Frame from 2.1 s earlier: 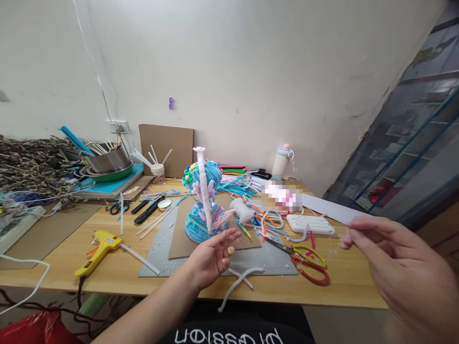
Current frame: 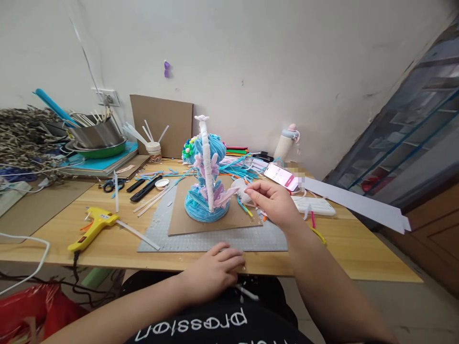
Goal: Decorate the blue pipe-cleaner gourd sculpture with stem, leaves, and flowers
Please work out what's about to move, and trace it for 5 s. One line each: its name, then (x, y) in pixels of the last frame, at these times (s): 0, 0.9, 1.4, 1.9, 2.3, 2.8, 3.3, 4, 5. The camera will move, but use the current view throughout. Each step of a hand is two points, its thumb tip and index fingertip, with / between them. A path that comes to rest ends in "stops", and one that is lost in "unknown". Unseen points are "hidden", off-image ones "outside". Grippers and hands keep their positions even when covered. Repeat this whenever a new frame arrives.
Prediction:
string of small clear beads: (247, 215) (245, 219) (242, 221) (233, 228) (237, 225) (239, 220) (231, 224) (218, 218) (201, 209)
long white pipe cleaner: (235, 280) (129, 226) (137, 217) stops
short pale pink pipe cleaner: (247, 292) hidden hidden hidden (256, 295) (172, 198) (169, 213) stops
left hand: (239, 282)/(235, 282) (167, 212)/(167, 196) (247, 281)/(259, 276) (251, 287)/(257, 284) (250, 291)/(248, 290) (187, 215)/(190, 207) (202, 219)/(196, 203) (210, 210)/(213, 210) (192, 185)/(192, 184)
right hand: (247, 191)/(246, 195) (251, 186)/(250, 188) (247, 185)/(247, 190) (243, 185)/(243, 189) (247, 186)/(248, 189) (243, 187)/(244, 192) (247, 191)/(246, 198) (223, 202)/(223, 205) (211, 236)/(204, 213)

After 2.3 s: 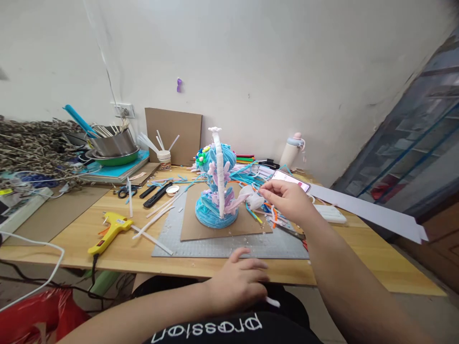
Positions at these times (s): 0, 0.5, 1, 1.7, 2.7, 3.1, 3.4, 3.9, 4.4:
string of small clear beads: (251, 229) (253, 224) (246, 228) (232, 222) (215, 213) (222, 215) (230, 209) stops
short pale pink pipe cleaner: (271, 301) (186, 202) (183, 216) stops
left hand: (265, 296)/(262, 296) (201, 219)/(203, 211) (214, 224)/(207, 208) (223, 214)/(225, 215) (205, 190)/(205, 190) (209, 188)/(207, 189) stops
right hand: (260, 191)/(260, 195) (256, 192)/(256, 197) (260, 196)/(259, 202) (238, 206)/(237, 209) (227, 239)/(218, 216) (233, 235)/(224, 221) (243, 205)/(237, 206) (242, 197)/(236, 197) (240, 208)/(234, 207)

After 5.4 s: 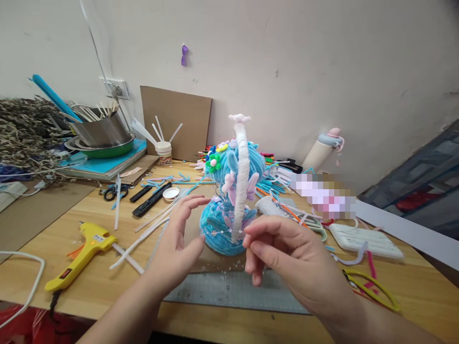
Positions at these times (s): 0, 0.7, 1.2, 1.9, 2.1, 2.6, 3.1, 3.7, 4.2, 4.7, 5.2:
string of small clear beads: (235, 247) (236, 325) outside (233, 307) (213, 306) (223, 320) (214, 302) (230, 306) (211, 292) (213, 279) (213, 281)
left hand: (203, 233)/(208, 204) (166, 340)/(174, 321) outside (160, 246)/(156, 277) (167, 243)/(166, 260) (227, 278)/(221, 295) (199, 256)/(203, 274) (236, 288)/(232, 302) (188, 244)/(195, 261) (215, 249)/(206, 254) (223, 256)/(218, 264)
right hand: (252, 245)/(249, 236) (298, 272)/(297, 271) outside (262, 317)/(270, 341) (252, 341)/outside outside (226, 317)/(219, 320) (233, 312)/(235, 317) (219, 298)/(212, 297) (228, 285)/(219, 282) (221, 278)/(217, 287)

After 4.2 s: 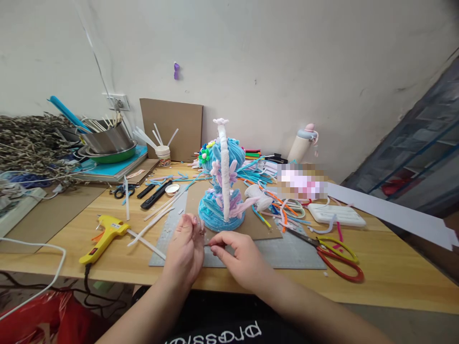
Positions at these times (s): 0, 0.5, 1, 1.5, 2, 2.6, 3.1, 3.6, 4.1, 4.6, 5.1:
string of small clear beads: (206, 244) (208, 238) (208, 242) (208, 235) (210, 233) (209, 235) (223, 242) (191, 213) (195, 184) (196, 188) (199, 190)
left hand: (188, 212)/(194, 225) (208, 217)/(202, 224) (215, 225)/(212, 232) (208, 215)/(205, 233) (206, 217)/(209, 225) (177, 228)/(179, 226) (220, 246)/(227, 246) (189, 214)/(194, 220) (188, 180)/(191, 185) (192, 178)/(196, 189) (196, 186)/(199, 199)
right hand: (212, 249)/(208, 249) (219, 243)/(212, 240) (214, 239)/(211, 244) (206, 246)/(205, 221) (207, 241)/(199, 224) (211, 244)/(218, 252) (224, 241)/(230, 252) (232, 240)/(233, 247) (236, 245)/(236, 253) (250, 211)/(249, 221) (241, 183)/(230, 193)

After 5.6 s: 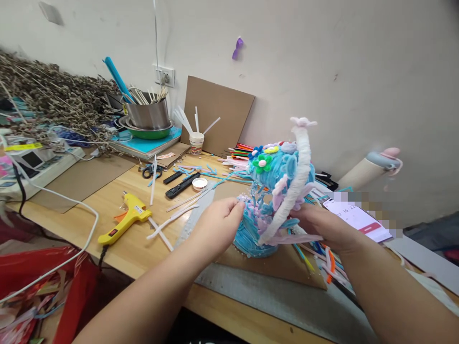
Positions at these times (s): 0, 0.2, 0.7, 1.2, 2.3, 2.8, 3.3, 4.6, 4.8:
string of small clear beads: (244, 201) (245, 204) (253, 197) hidden hidden hidden hidden (315, 216) (317, 217)
left hand: (245, 202)/(237, 221) (245, 207)/(236, 225) (249, 203)/(241, 213) (255, 207)/(253, 204) (268, 211)/(265, 214) (268, 215)/(262, 201) (266, 214)/(259, 201) (272, 215)/(277, 208) (275, 216)/(274, 213)
right hand: (283, 205)/(267, 207) (283, 205)/(269, 208) (270, 211)/(272, 212) (272, 210)/(269, 211) (278, 201)/(278, 211) (288, 207)/(296, 220) (285, 211)/(285, 221) (330, 223)/(346, 243) (332, 222)/(350, 240)

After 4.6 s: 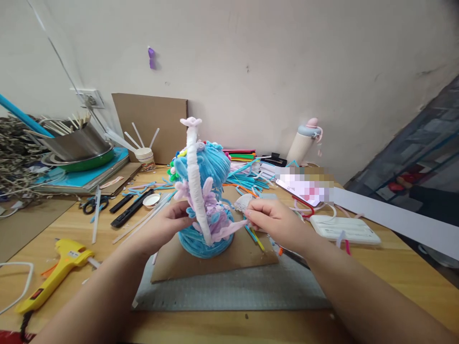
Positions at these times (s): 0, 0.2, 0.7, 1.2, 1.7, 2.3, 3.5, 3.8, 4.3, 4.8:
string of small clear beads: (235, 209) (239, 209) (237, 210) (231, 204) (234, 202) (227, 200) (226, 212) (225, 212) (224, 209) (227, 206)
left hand: (198, 221)/(207, 211) (201, 220)/(206, 217) (201, 217)/(204, 211) (207, 218)/(212, 196) (203, 221)/(209, 202) (202, 220)/(207, 213) (192, 225)/(200, 228) (192, 225)/(200, 228) (179, 199)/(196, 230) (183, 199)/(208, 203)
right hand: (245, 212)/(260, 226) (249, 209)/(264, 221) (248, 213)/(263, 224) (240, 207)/(254, 220) (241, 204)/(254, 219) (234, 202)/(247, 217) (232, 214)/(243, 231) (234, 217)/(247, 234) (233, 211)/(243, 226) (234, 210)/(243, 223)

